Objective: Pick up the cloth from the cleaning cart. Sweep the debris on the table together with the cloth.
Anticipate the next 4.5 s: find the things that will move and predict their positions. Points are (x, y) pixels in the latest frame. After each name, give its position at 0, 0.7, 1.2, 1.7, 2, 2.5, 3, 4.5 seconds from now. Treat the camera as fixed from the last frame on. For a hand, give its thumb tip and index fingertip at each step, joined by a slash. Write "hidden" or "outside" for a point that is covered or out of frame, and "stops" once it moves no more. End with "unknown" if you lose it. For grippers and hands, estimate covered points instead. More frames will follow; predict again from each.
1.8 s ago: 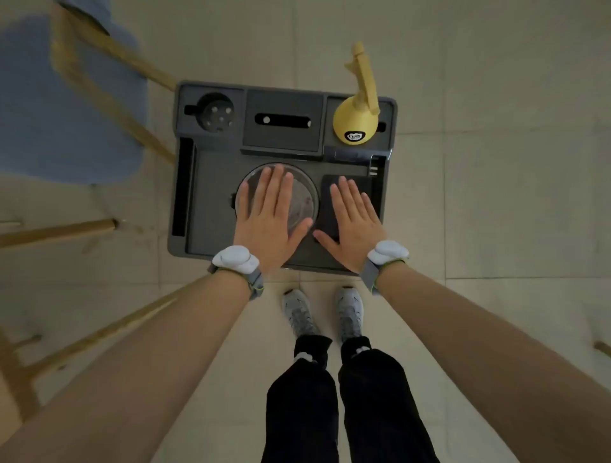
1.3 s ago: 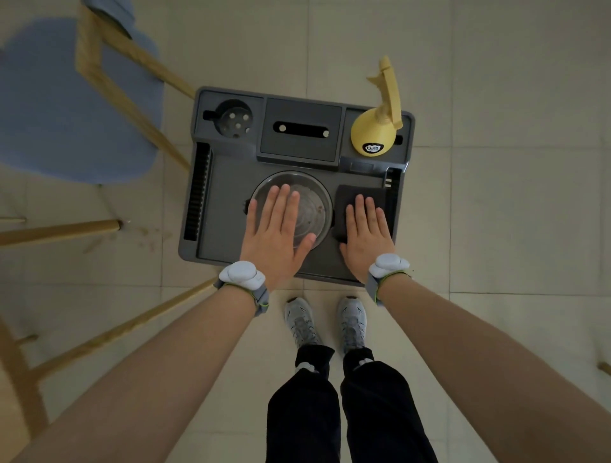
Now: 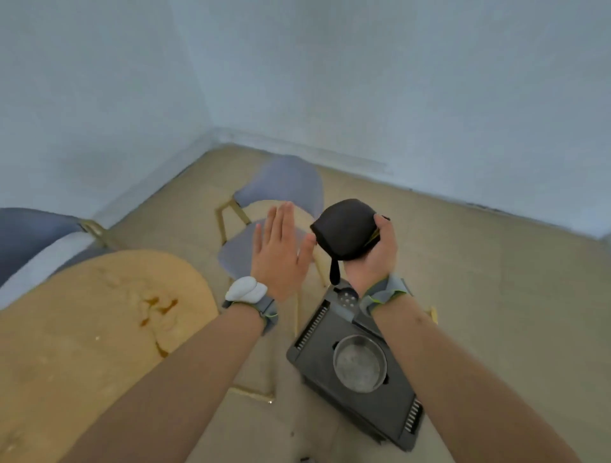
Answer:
dark gray cloth: (346, 229) outside outside (44, 317) (77, 328) (13, 372) outside outside
pale food debris: hidden hidden (14, 457) (14, 457) (14, 457) (14, 457) outside outside
left hand: (310, 235)/(286, 207) outside outside outside outside outside outside outside
right hand: (371, 218)/(355, 214) (2, 212)/(12, 217) outside (35, 314)/(52, 309) (72, 330)/(83, 321) (13, 377)/(20, 363) outside outside

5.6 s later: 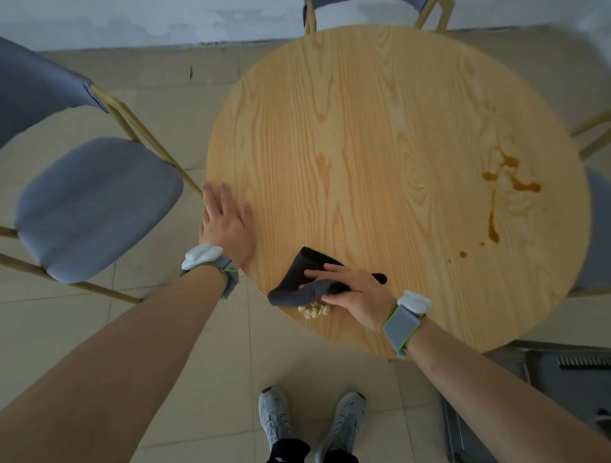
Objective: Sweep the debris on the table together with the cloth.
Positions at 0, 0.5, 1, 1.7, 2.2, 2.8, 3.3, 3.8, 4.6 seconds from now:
dark gray cloth: (307, 281) (366, 199) (417, 157) (355, 244) (345, 265) (369, 272) (364, 279) (455, 284) outside
left hand: (245, 204)/(221, 186) (248, 201)/(230, 180) (248, 201)/(231, 180) (247, 203)/(231, 182) (247, 205)/(232, 185) (269, 265)/(258, 235) (266, 258)/(254, 231) (370, 239)/(363, 205) outside
right hand: (320, 295)/(304, 272) (379, 195)/(372, 188) (421, 167)/(416, 158) (361, 262)/(354, 239) (354, 281)/(345, 255) (370, 288)/(363, 264) (370, 287)/(365, 269) (474, 295)/(465, 272) outside

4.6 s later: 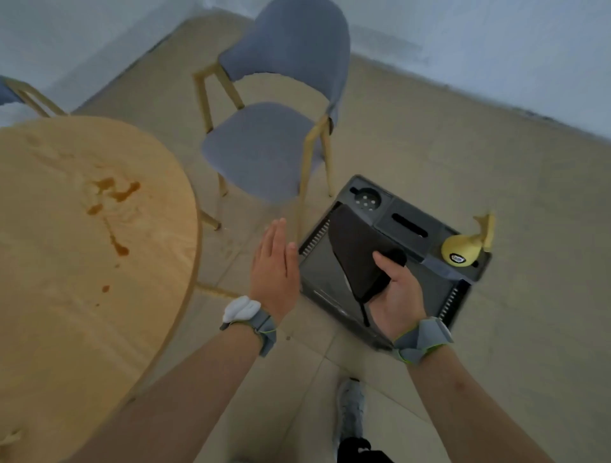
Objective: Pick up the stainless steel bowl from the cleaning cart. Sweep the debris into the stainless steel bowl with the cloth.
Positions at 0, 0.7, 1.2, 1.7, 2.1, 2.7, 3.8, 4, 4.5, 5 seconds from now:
dark gray cloth: (361, 252) (439, 268) (425, 273) (424, 261) (383, 247) (182, 332) outside outside outside outside
stainless steel bowl: (374, 275) (374, 275) (371, 277) (373, 271) (340, 262) (177, 335) outside outside outside outside
left hand: (291, 243)/(281, 220) (360, 255)/(354, 253) (352, 258)/(347, 251) (355, 250)/(358, 246) (318, 257)/(316, 239) (128, 362)/(144, 333) outside outside outside outside
right hand: (373, 254)/(367, 237) (445, 269)/(441, 259) (429, 274)/(423, 267) (429, 263)/(425, 252) (392, 248)/(383, 233) (194, 333)/(181, 307) outside outside outside outside

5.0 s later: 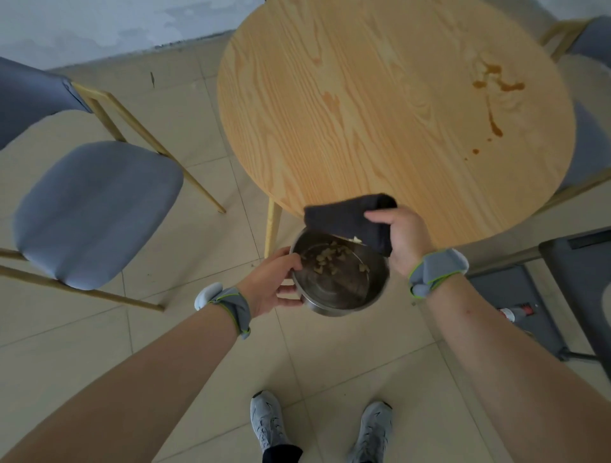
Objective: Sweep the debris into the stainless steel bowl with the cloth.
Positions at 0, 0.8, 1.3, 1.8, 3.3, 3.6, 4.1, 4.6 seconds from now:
dark gray cloth: (349, 221) (339, 266) (334, 286) (358, 279) (401, 223) (467, 179) (339, 159) (302, 213)
stainless steel bowl: (340, 272) (344, 277) (350, 274) (354, 280) (353, 277) (339, 272) (299, 249) (305, 257)
pale food debris: (336, 258) (342, 261) (345, 262) hidden (346, 265) (335, 262) (292, 239) (298, 249)
left hand: (303, 269)/(306, 253) (309, 271)/(314, 256) (312, 270)/(316, 259) (318, 273)/(322, 264) (313, 270)/(318, 259) (303, 268)/(307, 257) (262, 245)/(267, 237) (267, 253)/(270, 245)
right hand: (360, 214)/(357, 213) (349, 265)/(339, 262) (342, 299)/(326, 287) (374, 276)/(368, 266) (416, 224)/(409, 212) (481, 178)/(480, 168) (329, 174)/(327, 154) (318, 210)/(309, 200)

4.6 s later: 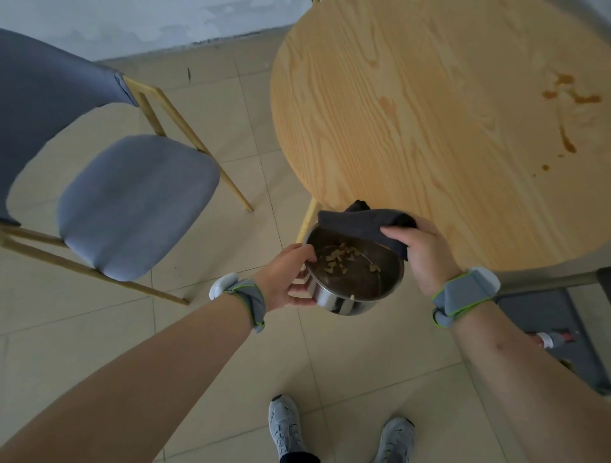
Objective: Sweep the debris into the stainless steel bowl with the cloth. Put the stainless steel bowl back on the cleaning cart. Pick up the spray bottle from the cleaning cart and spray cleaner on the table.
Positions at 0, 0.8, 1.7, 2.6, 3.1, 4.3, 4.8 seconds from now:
dark gray cloth: (365, 225) outside outside outside outside outside outside
stainless steel bowl: (354, 268) (512, 344) outside outside outside stops
pale food debris: (345, 259) (486, 322) outside outside outside hidden outside
left hand: (316, 261)/(317, 253) (493, 328)/(498, 317) outside outside outside outside outside
right hand: (382, 223)/(375, 212) outside outside outside outside outside outside

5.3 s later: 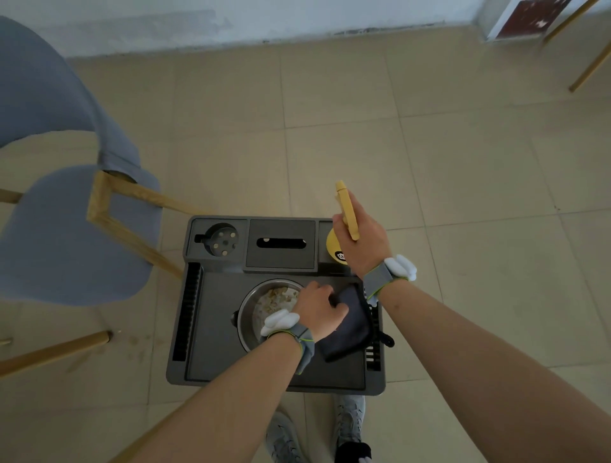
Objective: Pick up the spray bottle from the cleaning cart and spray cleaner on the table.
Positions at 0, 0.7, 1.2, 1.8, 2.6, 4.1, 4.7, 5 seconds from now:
dark gray cloth: (346, 323) (178, 303) outside hidden hidden hidden hidden hidden
yellow spray bottle: (342, 234) (237, 280) outside hidden outside outside outside outside
left hand: (342, 304)/(333, 309) (198, 294)/(199, 313) outside unknown
right hand: (338, 215)/(344, 188) (226, 224)/(215, 190) outside unknown

